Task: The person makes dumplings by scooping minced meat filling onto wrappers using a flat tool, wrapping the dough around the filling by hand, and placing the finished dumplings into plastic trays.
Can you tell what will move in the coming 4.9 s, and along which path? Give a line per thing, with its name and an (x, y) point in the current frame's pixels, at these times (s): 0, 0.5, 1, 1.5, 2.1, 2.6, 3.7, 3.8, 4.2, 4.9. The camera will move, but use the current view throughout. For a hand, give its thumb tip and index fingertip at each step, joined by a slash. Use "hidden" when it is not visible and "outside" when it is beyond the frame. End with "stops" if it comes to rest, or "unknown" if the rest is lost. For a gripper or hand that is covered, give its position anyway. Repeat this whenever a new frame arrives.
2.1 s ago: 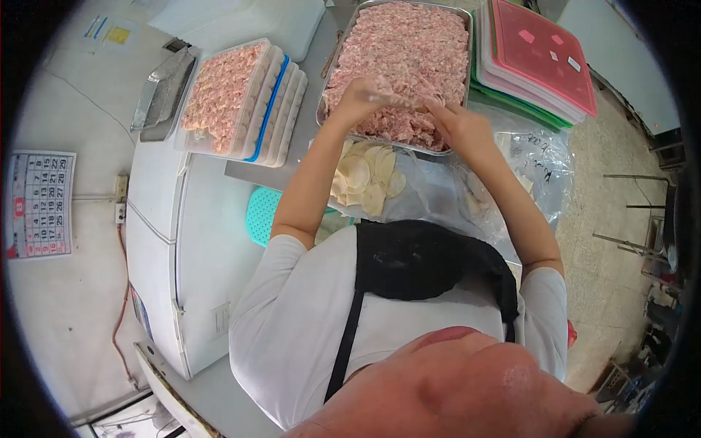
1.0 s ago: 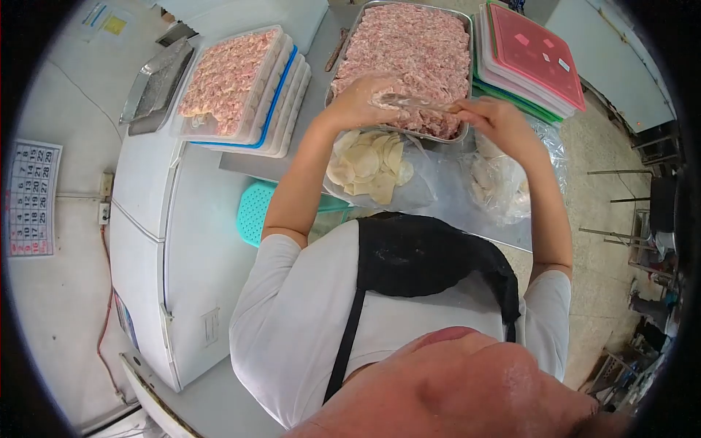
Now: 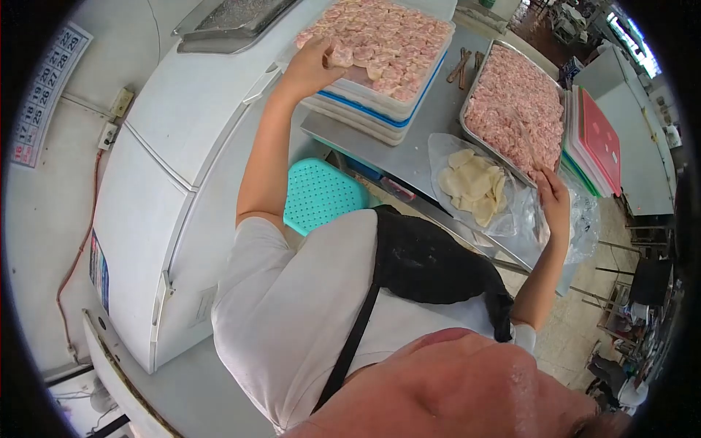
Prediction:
flat metal spreader: (530, 148) (540, 158) (568, 176) (553, 189) (553, 180) (562, 167) (538, 140) (537, 129) (538, 126) (544, 169)
dumpling wrapper with meat filling: (341, 55) (359, 59) hidden hidden hidden hidden hidden hidden hidden hidden
dumpling wrapper with meat filling: hidden hidden hidden hidden (484, 179) (499, 151) (504, 113) (504, 112) (514, 107) (540, 149)
left hand: (343, 71)/(335, 45) (359, 66)/(358, 35) (503, 153)/(513, 141) (498, 184)/(501, 177) (488, 192)/(485, 181) (499, 141)/(499, 133) (485, 82)/(515, 86) (481, 82)/(506, 89) (501, 77)/(518, 91) (541, 165)/(544, 143)
right hand: (538, 176)/(536, 166) (546, 189)/(544, 182) (585, 179)/(589, 183) (562, 194)/(564, 198) (557, 179)/(561, 183) (571, 172)/(573, 172) (554, 161)/(554, 154) (549, 159)/(548, 151) (554, 155)/(554, 144) (553, 182)/(546, 176)

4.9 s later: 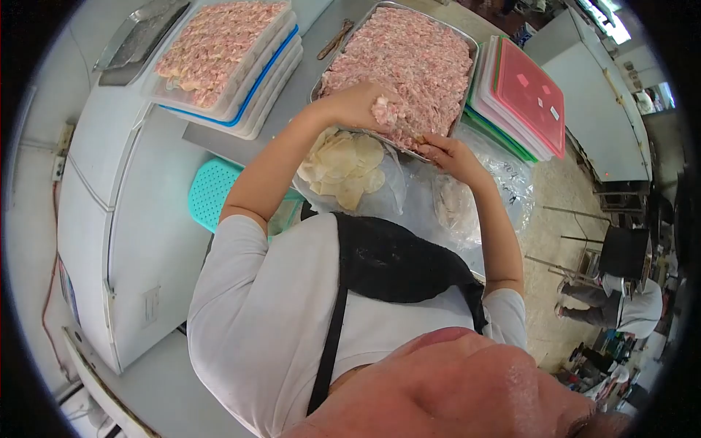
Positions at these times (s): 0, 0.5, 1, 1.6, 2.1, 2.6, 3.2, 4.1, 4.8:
flat metal spreader: (411, 134) (426, 112) (423, 119) (417, 116) (340, 90) (302, 106) (356, 136) (433, 150) (420, 150)
dumpling wrapper with meat filling: (388, 111) (387, 93) (387, 101) (383, 103) (289, 96) (152, 85) (180, 68) hidden hidden
left hand: (388, 130)/(398, 102) (392, 112)/(390, 77) (396, 121)/(396, 95) (394, 128)/(403, 93) (299, 121)/(300, 85) (158, 100)/(159, 79) (184, 82)/(178, 52) (355, 161)/(362, 153) (351, 140)/(355, 135)
right hand: (424, 148)/(419, 142) (453, 132)/(450, 121) (455, 138)/(453, 125) (450, 152)/(445, 138) (384, 127)/(385, 109) (318, 135)/(325, 121) (361, 174)/(364, 164) (440, 157)/(444, 160) (431, 157)/(436, 161)

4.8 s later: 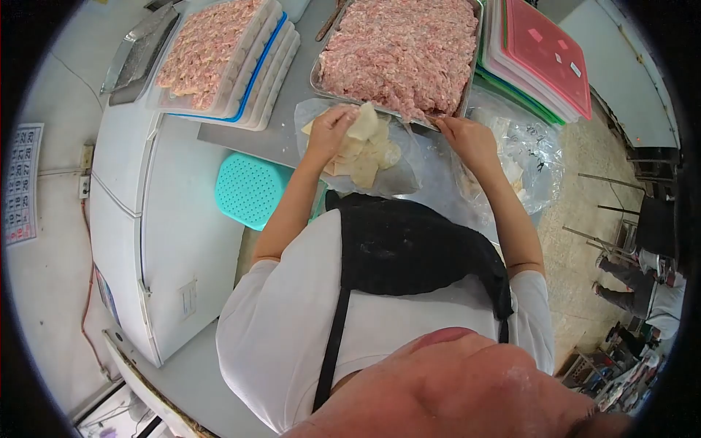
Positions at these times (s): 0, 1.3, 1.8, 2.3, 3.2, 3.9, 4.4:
flat metal spreader: (429, 118) (367, 66) (401, 79) (405, 71) (410, 83) (432, 86) (394, 90)
dumpling wrapper with meat filling: (363, 122) (336, 57) (338, 57) (355, 64) (383, 80) (378, 74) (354, 82)
left hand: (354, 116)/(358, 112) (312, 39)/(328, 39) (319, 37)/(333, 35) (324, 39)/(351, 38) (402, 94)/(402, 54) (393, 88)/(388, 68) (372, 102)/(370, 67)
right hand: (442, 125)/(449, 129) (394, 86)/(400, 75) (422, 95)/(426, 87) (430, 102)/(431, 92) (451, 112)/(447, 99) (468, 104)/(466, 95) (434, 118)/(432, 99)

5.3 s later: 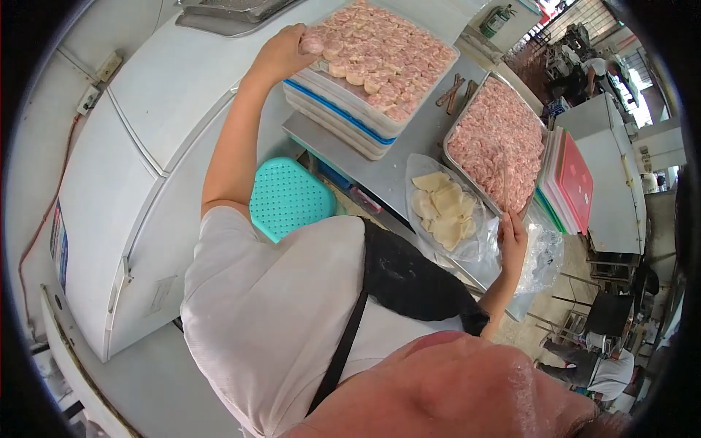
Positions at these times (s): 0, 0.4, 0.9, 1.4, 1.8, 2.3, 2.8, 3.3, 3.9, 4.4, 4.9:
flat metal spreader: (505, 184) (507, 193) (508, 180) (519, 216) (523, 198) (518, 209) (508, 210) (517, 173) (516, 196) (515, 176) (530, 193)
dumpling wrapper with meat filling: hidden hidden hidden hidden hidden (463, 225) (467, 199) (507, 156) (482, 152) (499, 152) (519, 178)
left hand: (316, 56)/(306, 28) (327, 61)/(330, 30) (451, 160)/(458, 146) (447, 197)/(449, 182) (474, 219)/(476, 205) (458, 232)/(468, 224) (467, 185)/(469, 187) (501, 131)/(516, 141) (471, 121)/(491, 134) (493, 124)/(508, 137) (522, 196)/(520, 170)
right hand: (505, 215)/(502, 206) (505, 222)/(500, 213) (514, 209)/(509, 205) (527, 220)/(527, 222) (533, 209)/(534, 211) (527, 218)/(528, 220) (516, 216)/(521, 222) (523, 187)/(521, 182) (529, 210)/(527, 217) (529, 201)/(529, 190) (542, 221)/(537, 212)

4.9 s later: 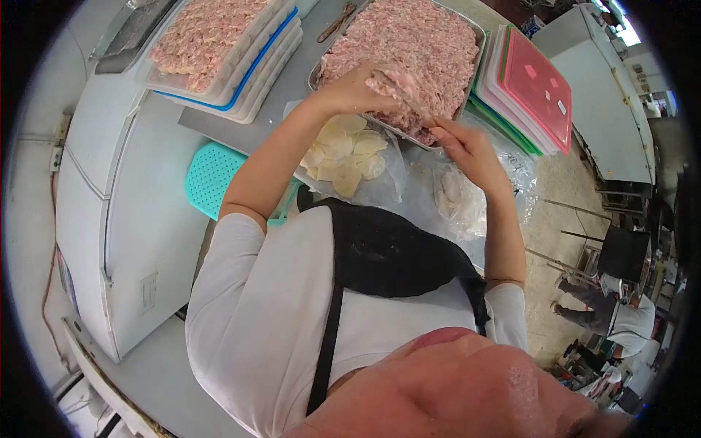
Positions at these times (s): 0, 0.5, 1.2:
flat metal spreader: (405, 99) (411, 96) (380, 96)
dumpling wrapper with meat filling: (388, 84) (384, 86) (357, 79)
left hand: (395, 107)/(393, 74) (400, 104)/(397, 83) (371, 99)/(372, 64)
right hand: (438, 134)/(435, 122) (433, 119)/(431, 109) (421, 126)/(425, 109)

